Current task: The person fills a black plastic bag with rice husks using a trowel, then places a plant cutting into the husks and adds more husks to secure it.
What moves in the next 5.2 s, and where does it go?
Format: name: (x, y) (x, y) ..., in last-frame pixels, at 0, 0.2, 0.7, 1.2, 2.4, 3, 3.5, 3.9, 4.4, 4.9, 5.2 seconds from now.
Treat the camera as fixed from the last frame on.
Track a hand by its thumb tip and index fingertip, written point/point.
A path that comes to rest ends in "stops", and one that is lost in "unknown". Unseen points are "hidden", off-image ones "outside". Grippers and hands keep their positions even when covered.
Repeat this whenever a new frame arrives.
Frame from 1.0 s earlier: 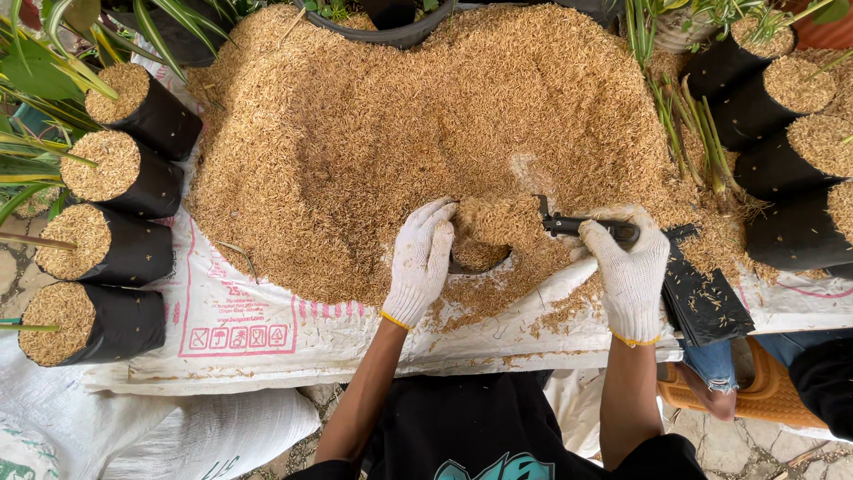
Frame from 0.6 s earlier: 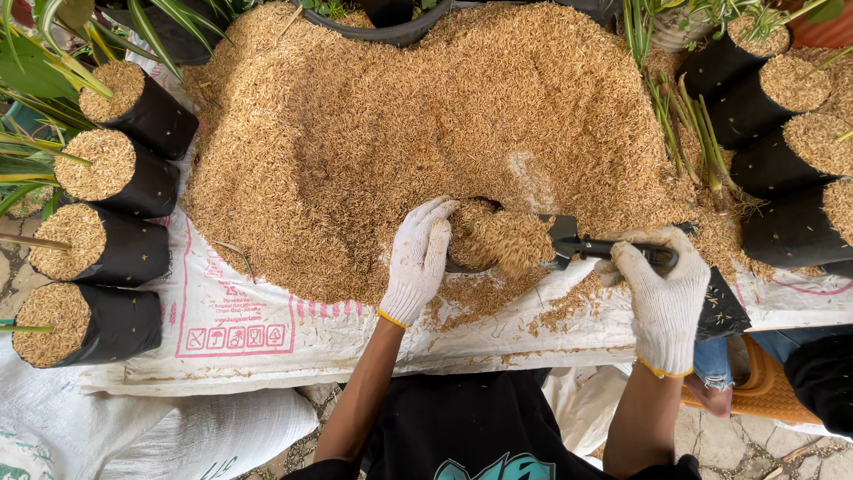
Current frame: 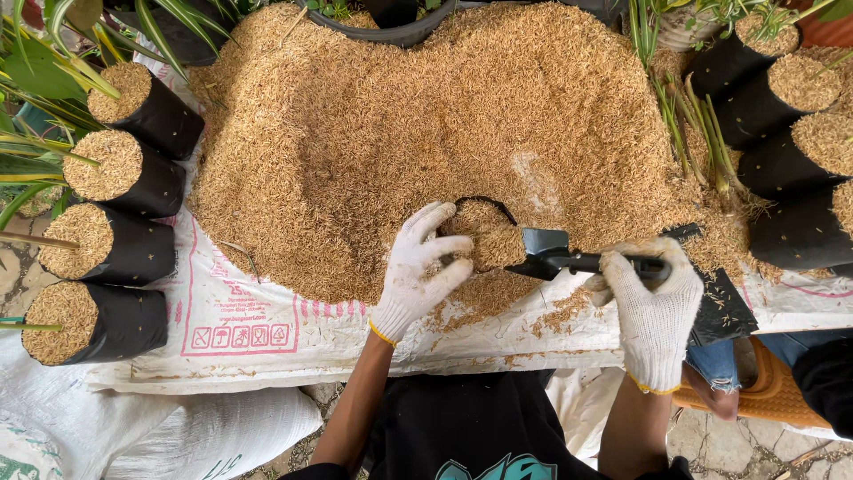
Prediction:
black garden trowel: (553, 255) (561, 240) (554, 223) (580, 195) (548, 196) (529, 196) (551, 203) (553, 201) (528, 195) (534, 184) (556, 186)
left hand: (469, 263)/(472, 247) (471, 252)/(466, 245) (462, 238)/(465, 210) (477, 236)/(475, 224) (472, 236)/(474, 224) (471, 238)/(470, 225) (472, 236)/(473, 227) (462, 228)/(469, 217) (461, 211)/(461, 180) (483, 208)/(492, 187) (505, 218)/(516, 191)
right hand: (608, 255)/(619, 258) (616, 244)/(629, 243) (609, 226)/(628, 212) (602, 239)/(592, 228) (497, 213)/(490, 200) (502, 206)/(500, 208) (514, 214)/(508, 207) (513, 210)/(511, 197) (499, 197)/(506, 187) (506, 195)/(503, 190) (521, 200)/(524, 194)

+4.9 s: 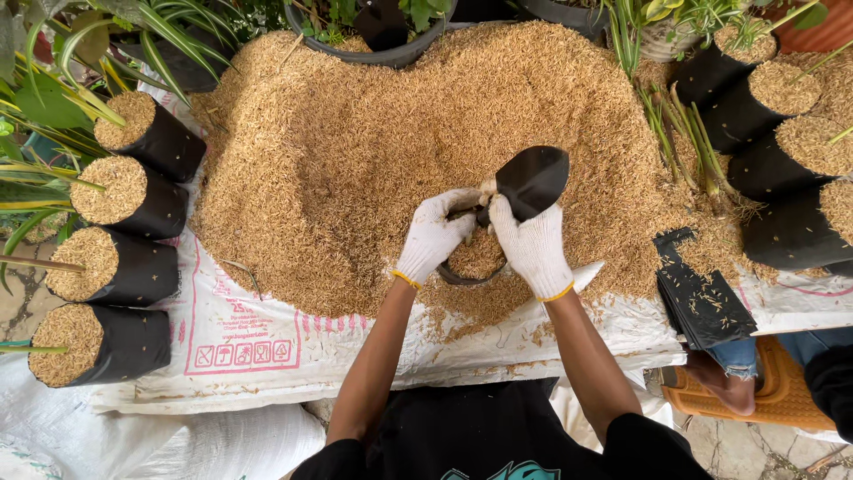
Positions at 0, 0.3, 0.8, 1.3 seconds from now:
black garden trowel: (525, 191) (547, 191) (540, 197) (547, 211)
left hand: (477, 216)/(485, 195) (499, 224)/(509, 198) (497, 238)/(509, 215) (500, 244)/(514, 208)
right hand: (499, 202)/(496, 197) (513, 206)/(516, 201) (516, 206)/(518, 208) (507, 224)/(511, 222)

